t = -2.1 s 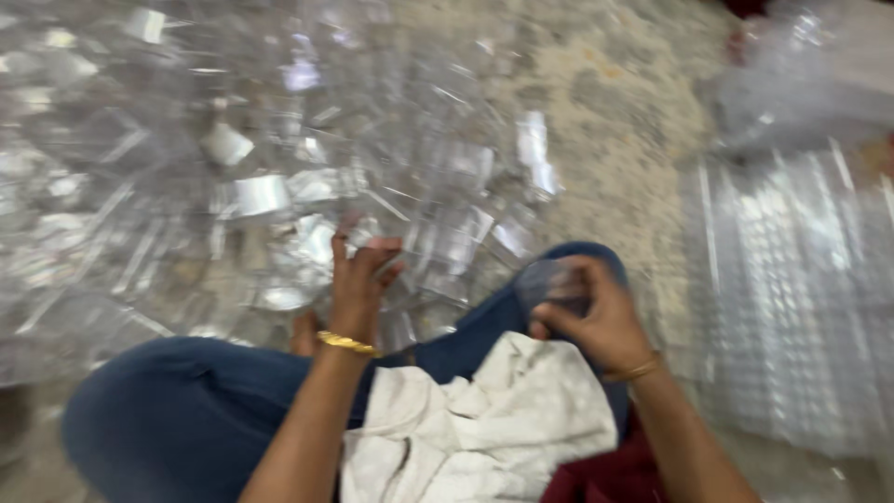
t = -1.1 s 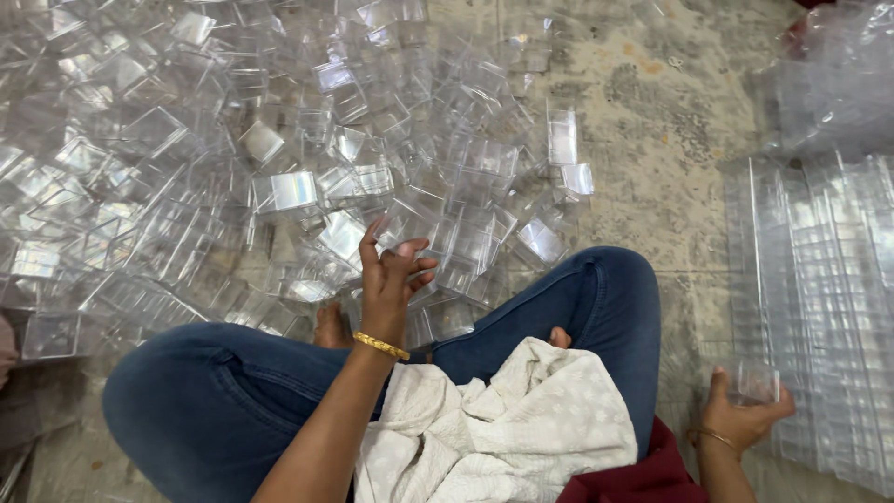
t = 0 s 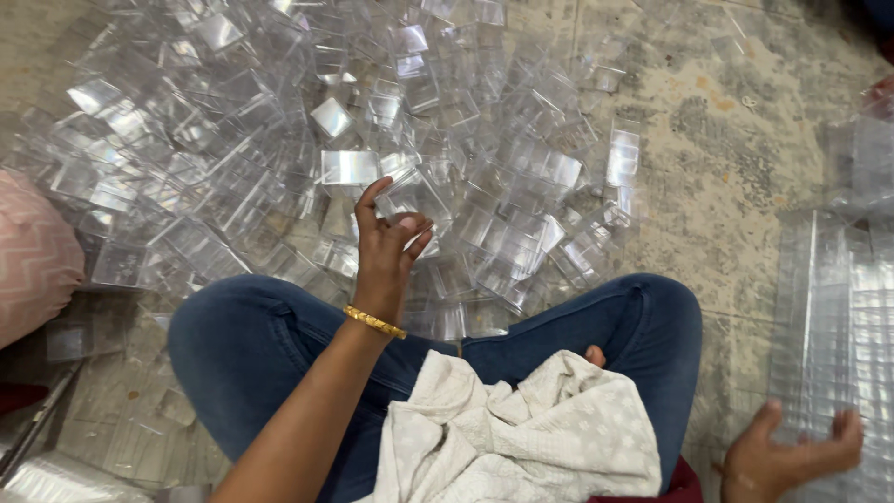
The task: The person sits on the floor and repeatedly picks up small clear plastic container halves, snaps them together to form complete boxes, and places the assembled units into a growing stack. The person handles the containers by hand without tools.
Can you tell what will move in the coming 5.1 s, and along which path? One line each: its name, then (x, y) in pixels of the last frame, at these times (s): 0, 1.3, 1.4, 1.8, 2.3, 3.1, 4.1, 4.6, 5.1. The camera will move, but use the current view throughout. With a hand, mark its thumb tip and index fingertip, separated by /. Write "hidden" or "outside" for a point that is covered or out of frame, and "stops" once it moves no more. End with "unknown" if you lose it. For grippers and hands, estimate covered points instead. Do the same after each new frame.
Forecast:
long stack of clear plastic boxes: (415, 204) (508, 275) (504, 271) (446, 232) (453, 247) (479, 270) (489, 273) (442, 262) (462, 283)
small clear plastic box: hidden hidden hidden hidden hidden hidden hidden (490, 318) (540, 303)
left hand: (409, 224)/(386, 186) (497, 298)/(479, 249) (488, 283)/(475, 243) (419, 230)/(437, 206) (429, 225)/(449, 217) (443, 235)/(466, 233) (462, 262)/(473, 245) (408, 225)/(442, 227) (433, 239)/(477, 243)
right hand: (768, 402)/(858, 419) (545, 289)/(549, 238) (542, 290)/(540, 243) (443, 308)/(453, 263) (518, 296)/(534, 252) (571, 288)/(588, 252) (569, 277)/(557, 255) (497, 335)/(515, 306) (526, 342)/(565, 285)

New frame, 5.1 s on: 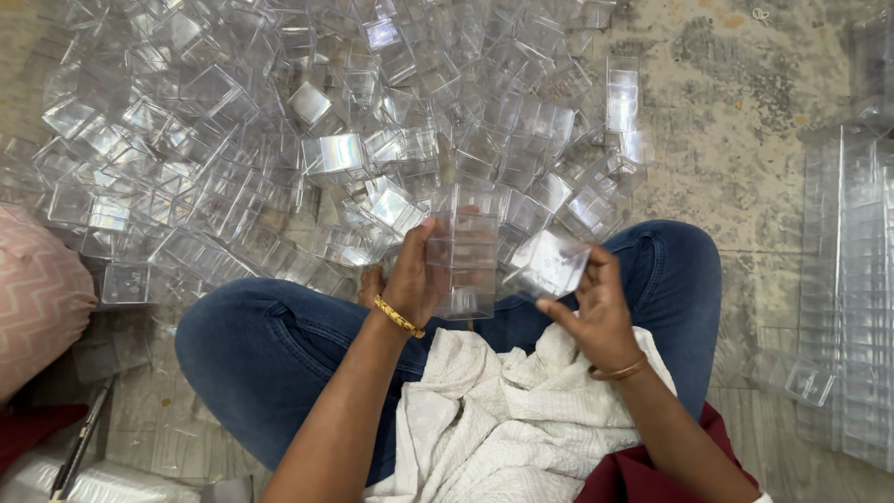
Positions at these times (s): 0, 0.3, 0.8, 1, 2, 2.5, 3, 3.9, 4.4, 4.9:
long stack of clear plastic boxes: (464, 254) (489, 265) (524, 282) (520, 285) (525, 286) (527, 283) (475, 288) (513, 251) (440, 186) (547, 269)
small clear plastic box: (548, 264) (595, 228) (575, 228) (563, 237) (588, 224) (576, 240) (607, 212) hidden hidden hidden
small clear plastic box: hidden hidden hidden hidden hidden hidden hidden hidden (522, 287) (609, 208)
left hand: (427, 214)/(476, 211) (462, 230)/(498, 246) (490, 256)/(508, 251) (487, 253)/(508, 251) (494, 262)/(526, 262) (492, 256)/(511, 249) (451, 242)/(529, 244) (469, 239)/(502, 221) (445, 221)/(459, 209) (519, 310)/(515, 270)
right hand: (538, 306)/(572, 243) (589, 262)/(626, 208) (570, 275)/(580, 206) (559, 285)/(564, 216) (593, 254)/(608, 202) (576, 273)/(588, 217) (612, 238)/(628, 186) (556, 255)/(559, 202) (536, 295)/(546, 264) (602, 241)/(620, 179)

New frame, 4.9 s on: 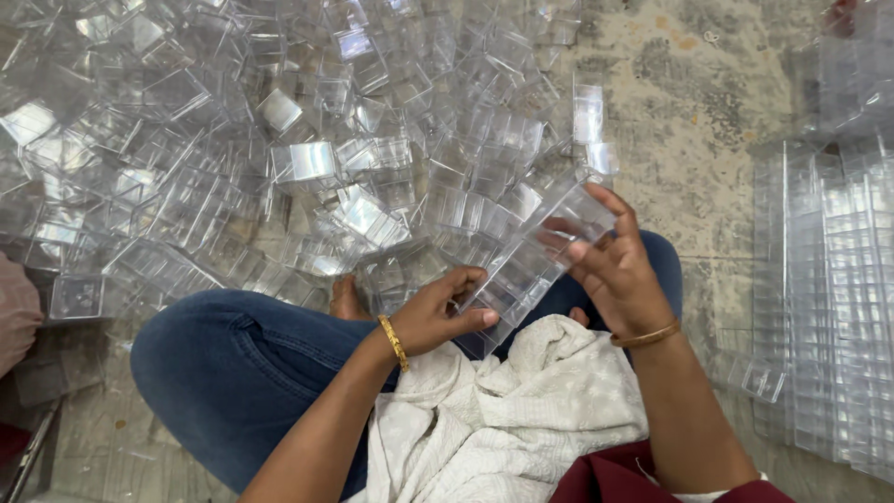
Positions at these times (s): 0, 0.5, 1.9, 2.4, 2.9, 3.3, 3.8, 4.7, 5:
long stack of clear plastic boxes: (520, 277) (528, 280) (437, 254) (442, 257) (413, 246) (412, 247) (486, 263) (522, 279) (524, 277)
small clear plastic box: (576, 217) (576, 231) (785, 373) (737, 367) stops
small clear plastic box: hidden hidden hidden hidden hidden (480, 247) (569, 156) (586, 225) (584, 226)
left hand: (493, 318)/(489, 278) (495, 309)/(505, 257) (422, 248)/(413, 206) (425, 249)/(418, 211) (380, 228)/(398, 211) (379, 222)/(407, 210) (461, 254)/(461, 249) (489, 306)/(476, 259) (524, 295)/(518, 227)
right hand: (572, 249)/(587, 189) (574, 262)/(591, 220) (750, 403)/(781, 358) (731, 381)/(772, 323) (470, 278)/(488, 236) (485, 275)/(498, 239) (560, 202)/(568, 181) (580, 253)/(583, 208) (608, 236)/(619, 202)

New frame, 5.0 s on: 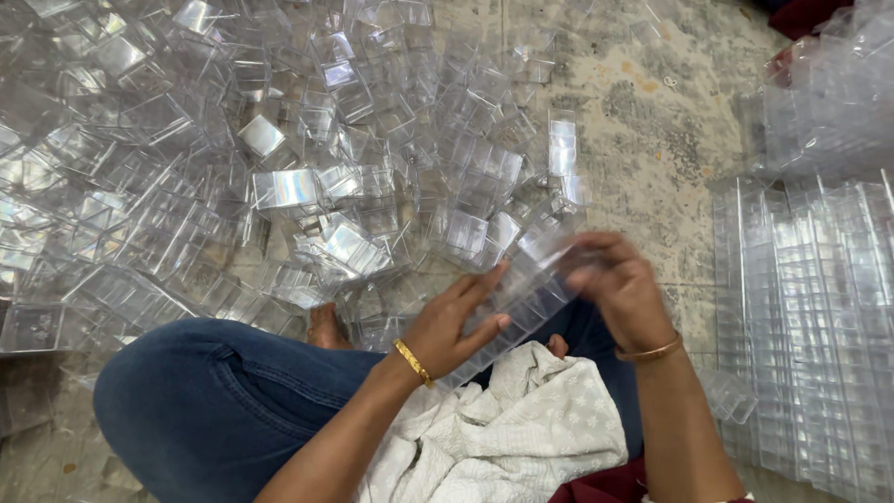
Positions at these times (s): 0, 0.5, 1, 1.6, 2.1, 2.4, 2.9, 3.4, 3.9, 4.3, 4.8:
long stack of clear plastic boxes: (506, 305) (488, 319) (485, 315) (512, 349) (506, 360) (506, 360) (506, 360) (506, 360) (506, 360) (515, 342) (510, 313)
small clear plastic box: (562, 254) (625, 239) (607, 258) (572, 247) (540, 263) (547, 268) (526, 266) (526, 267) (523, 269) (552, 246) (573, 272)
left hand: (505, 322)/(499, 255) (499, 316)/(491, 257) (491, 314)/(485, 256) (514, 358)/(528, 298) (469, 299)/(478, 242) (477, 302)/(485, 269) (493, 280)/(503, 277) (477, 278)/(490, 287) (453, 258)/(463, 290) (524, 366)/(515, 303) (509, 337)/(493, 284)
right hand: (585, 265)/(594, 233) (595, 259)/(617, 221) (605, 284)/(642, 223) (561, 273)/(588, 216) (540, 296)/(560, 230) (546, 303)/(574, 241) (534, 302)/(543, 236) (535, 301)/(544, 234) (531, 303)/(537, 237) (560, 282)/(581, 216) (573, 295)/(573, 248)

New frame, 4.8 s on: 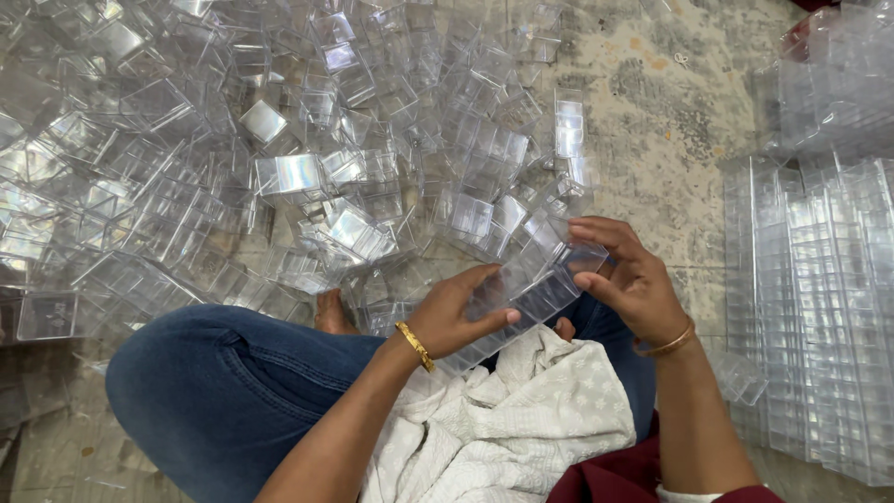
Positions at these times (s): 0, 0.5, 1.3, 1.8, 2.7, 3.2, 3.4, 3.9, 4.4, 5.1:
long stack of clear plastic boxes: (517, 296) (503, 285) (479, 272) (503, 276) (514, 282) (459, 256) (454, 261) (442, 251) (436, 264) (442, 265)
left hand: (516, 321)/(498, 269) (507, 297)/(494, 228) (487, 267)/(472, 212) (476, 330)/(463, 263) (405, 261)/(449, 213) (382, 225)/(374, 181) (374, 212)/(369, 188) (344, 203)/(345, 179) (353, 203)/(347, 180) (388, 201)/(355, 173)
right hand: (580, 278)/(580, 230) (571, 273)/(559, 234) (575, 210)/(599, 168) (561, 239)/(562, 206) (591, 346)/(571, 293) (516, 328)/(535, 267) (511, 340)/(529, 278) (507, 326)/(523, 273) (522, 348)/(506, 313) (523, 325)/(496, 300)

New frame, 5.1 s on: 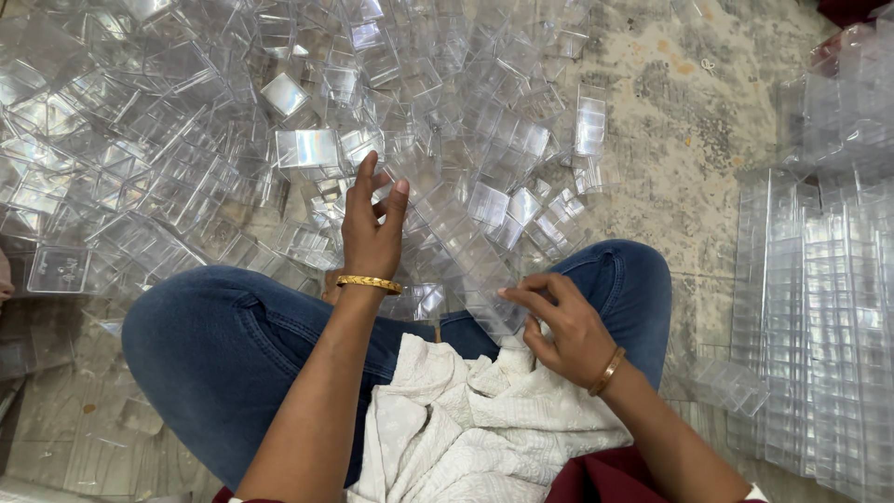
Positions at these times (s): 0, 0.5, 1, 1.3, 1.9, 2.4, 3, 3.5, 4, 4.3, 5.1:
long stack of clear plastic boxes: (454, 251) (460, 247) (456, 242) (465, 251) (475, 257) (626, 226) (731, 248) (733, 216) (717, 192) (740, 182) (740, 182)
left hand: (404, 184)/(373, 153) (411, 184)/(376, 148) (416, 187)/(380, 146) (420, 189)/(384, 144) (422, 198)/(407, 147) (409, 207)/(406, 151) (429, 225)/(442, 200) (432, 230)/(445, 207) (443, 233)/(454, 210) (447, 237)/(456, 215) (455, 260)/(460, 229)
right hand: (529, 319)/(504, 291) (504, 309)/(513, 304) (483, 293)/(475, 244) (476, 276)/(466, 235) (481, 264)/(489, 200) (584, 300)/(627, 237) (762, 313)/(797, 267) (767, 223)/(764, 207) (726, 185)/(716, 147) (579, 228)/(589, 190) (521, 271)/(524, 264)

